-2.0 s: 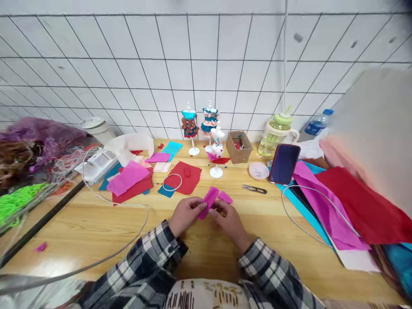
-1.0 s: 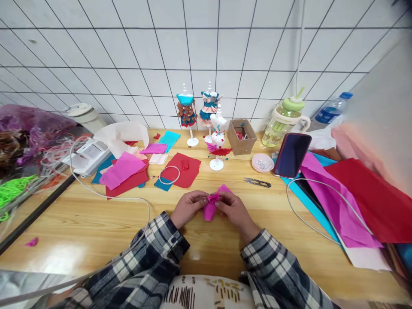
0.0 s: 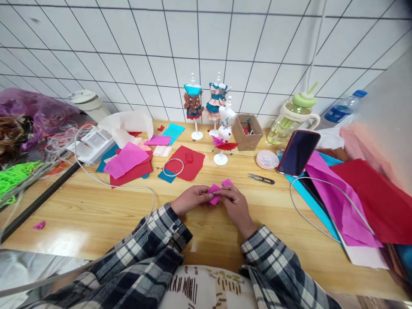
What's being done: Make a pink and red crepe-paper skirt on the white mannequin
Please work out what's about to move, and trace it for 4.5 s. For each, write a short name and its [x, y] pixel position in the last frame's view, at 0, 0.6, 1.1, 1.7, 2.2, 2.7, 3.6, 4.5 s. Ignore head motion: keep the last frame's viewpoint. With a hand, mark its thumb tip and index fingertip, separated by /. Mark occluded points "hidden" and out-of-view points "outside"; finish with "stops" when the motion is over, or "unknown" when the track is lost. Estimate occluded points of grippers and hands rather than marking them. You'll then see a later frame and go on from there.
folded pink crepe paper strip: [214, 195] [218, 203] [216, 196] [198, 180] [199, 180] [203, 181] [205, 182] [206, 184]
black thread snips: [262, 179] [262, 179] [262, 179] [255, 178] [213, 190] [218, 189] [220, 189] [222, 188]
left hand: [216, 196]/[218, 197] [219, 206]/[221, 210] [219, 199]/[221, 198] [203, 185]/[201, 188] [199, 179]/[202, 181] [204, 180]/[205, 183] [207, 183]/[207, 186] [208, 185]/[208, 186]
right hand: [223, 196]/[214, 194] [220, 193]/[217, 195] [221, 193]/[218, 196] [259, 178]/[258, 173] [216, 192]/[213, 190] [220, 192]/[218, 191] [222, 192]/[219, 190] [224, 191]/[221, 188]

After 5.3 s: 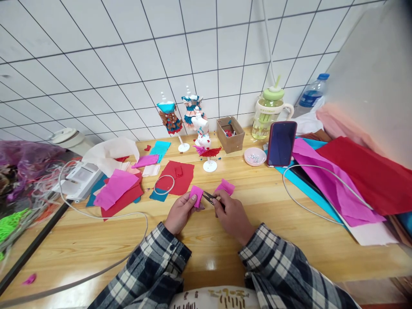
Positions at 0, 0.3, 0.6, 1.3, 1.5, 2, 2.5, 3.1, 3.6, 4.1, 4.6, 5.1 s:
folded pink crepe paper strip: [196, 196] [196, 196] [200, 200] [198, 204] [198, 205] [194, 201] [195, 203] [195, 204] [196, 205] [203, 206] [205, 208] [207, 210]
black thread snips: [211, 198] [211, 198] [213, 199] [213, 205] [211, 206] [213, 207] [211, 209] [209, 209] [209, 210] [211, 209] [217, 212] [214, 210]
left hand: [198, 196]/[201, 198] [198, 197]/[201, 199] [203, 201]/[205, 202] [206, 210]/[208, 200] [208, 209]/[207, 210] [204, 204]/[205, 206] [203, 204]/[207, 208] [203, 205]/[206, 210] [205, 208]/[208, 211] [202, 203]/[205, 205] [204, 205]/[207, 205] [208, 209]/[208, 210]
right hand: [215, 201]/[211, 198] [215, 201]/[212, 194] [216, 200]/[213, 196] [209, 209]/[206, 204] [211, 206]/[208, 204] [211, 200]/[208, 207] [211, 204]/[209, 214] [209, 206]/[210, 214] [209, 206]/[210, 215] [210, 205]/[210, 213] [212, 204]/[212, 210] [210, 204]/[212, 206]

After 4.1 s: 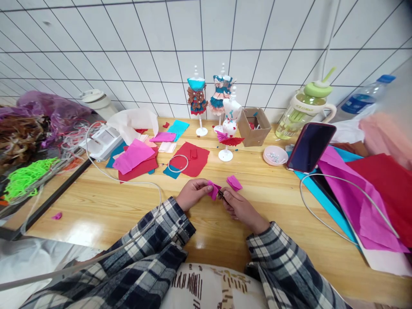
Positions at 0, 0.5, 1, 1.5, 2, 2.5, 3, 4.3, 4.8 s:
folded pink crepe paper strip: [214, 191] [216, 192] [218, 195] [217, 195] [218, 198] [219, 194] [225, 190] [241, 181] [235, 176]
black thread snips: [222, 195] [227, 199] [225, 196] [224, 195] [229, 193] [230, 191] [232, 188] [252, 180] [243, 174]
red crepe paper sheet: [192, 159] [192, 159] [192, 159] [192, 159] [192, 159] [192, 159] [194, 155] [217, 184] [196, 173]
left hand: [215, 188]/[216, 190] [216, 190]/[217, 191] [218, 194]/[217, 195] [218, 194]/[217, 194] [221, 196]/[219, 197] [219, 194]/[218, 194] [194, 157]/[192, 154] [207, 200]/[212, 191] [195, 187]/[195, 187]
right hand: [223, 191]/[220, 198] [225, 190]/[222, 197] [223, 190]/[222, 193] [223, 191]/[222, 193] [230, 186]/[223, 187] [224, 191]/[223, 191] [231, 192]/[232, 173] [247, 182]/[243, 173] [241, 175]/[240, 165]

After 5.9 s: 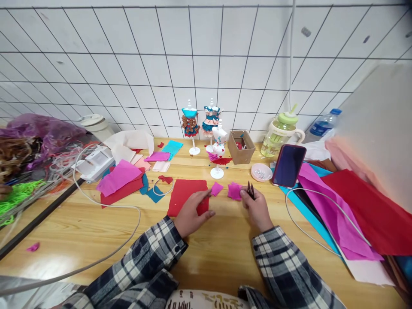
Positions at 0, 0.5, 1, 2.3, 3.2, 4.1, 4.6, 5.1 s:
folded pink crepe paper strip: [235, 191] [235, 190] [246, 176] [206, 179] stops
small pink paper cutting: hidden [209, 203] [188, 193] [178, 175] stops
black thread snips: [251, 191] [233, 200] [253, 182] [235, 190] [250, 190] stops
red crepe paper sheet: [189, 197] [188, 196] [188, 196] [191, 197] [197, 208] [199, 204] [198, 208] [199, 210]
left hand: [214, 212]/[213, 191] [207, 201]/[205, 204] [187, 188]/[186, 189] [200, 208]/[204, 203] [191, 230]/[196, 222] [195, 222]/[198, 220] [194, 220]/[194, 220] [193, 218]/[193, 218]
right hand: [240, 190]/[239, 191] [226, 197]/[228, 186] [242, 181]/[242, 179] [232, 190]/[234, 193] [200, 241]/[201, 233] [207, 221]/[208, 223] [210, 220]/[209, 220] [211, 219]/[211, 219]

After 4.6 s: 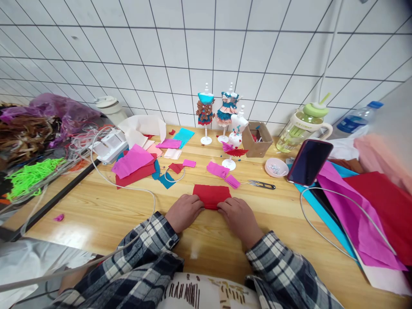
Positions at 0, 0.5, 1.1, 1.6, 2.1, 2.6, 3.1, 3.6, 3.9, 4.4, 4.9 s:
black thread snips: [263, 185] [263, 185] [263, 185] [263, 185] [263, 185] [263, 185] [263, 185] [263, 185] [263, 185] [263, 185] [271, 183]
red crepe paper sheet: [211, 197] [212, 200] [213, 206] [209, 202] [219, 208] [224, 207] [220, 205] [214, 201] [217, 203] [198, 192] [213, 188]
left hand: [205, 208]/[204, 208] [204, 206]/[203, 206] [201, 206]/[204, 204] [207, 213]/[212, 192] [217, 211]/[213, 210] [216, 209]/[213, 209] [217, 208]/[215, 207] [224, 216]/[227, 194] [218, 204]/[220, 206] [220, 206]/[224, 208] [215, 190]/[216, 194]
right hand: [220, 210]/[219, 210] [221, 208]/[221, 209] [224, 209]/[221, 206] [225, 209]/[224, 211] [225, 208]/[224, 208] [223, 215]/[221, 199] [227, 206]/[224, 205] [226, 206]/[223, 206] [225, 205]/[222, 204] [227, 206]/[224, 205] [270, 185]/[270, 185]

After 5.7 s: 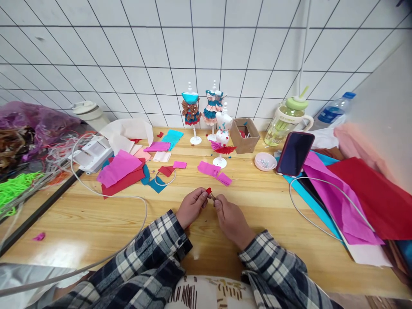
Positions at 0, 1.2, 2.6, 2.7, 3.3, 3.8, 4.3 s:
black thread snips: [214, 198] [227, 201] [219, 204] [219, 204] [255, 181] [266, 178] [266, 178]
red crepe paper sheet: [207, 192] [191, 201] [190, 201] [190, 201] [190, 200] [188, 202] [194, 199]
left hand: [208, 193]/[210, 198] [214, 204]/[217, 207] [213, 201]/[216, 207] [213, 202]/[216, 207] [214, 206]/[216, 209] [213, 205]/[214, 206] [211, 207]/[212, 205]
right hand: [216, 202]/[214, 206] [217, 202]/[217, 193] [221, 198]/[218, 210] [222, 198]/[218, 209] [249, 185]/[251, 178] [218, 204]/[214, 203] [225, 202]/[222, 204]

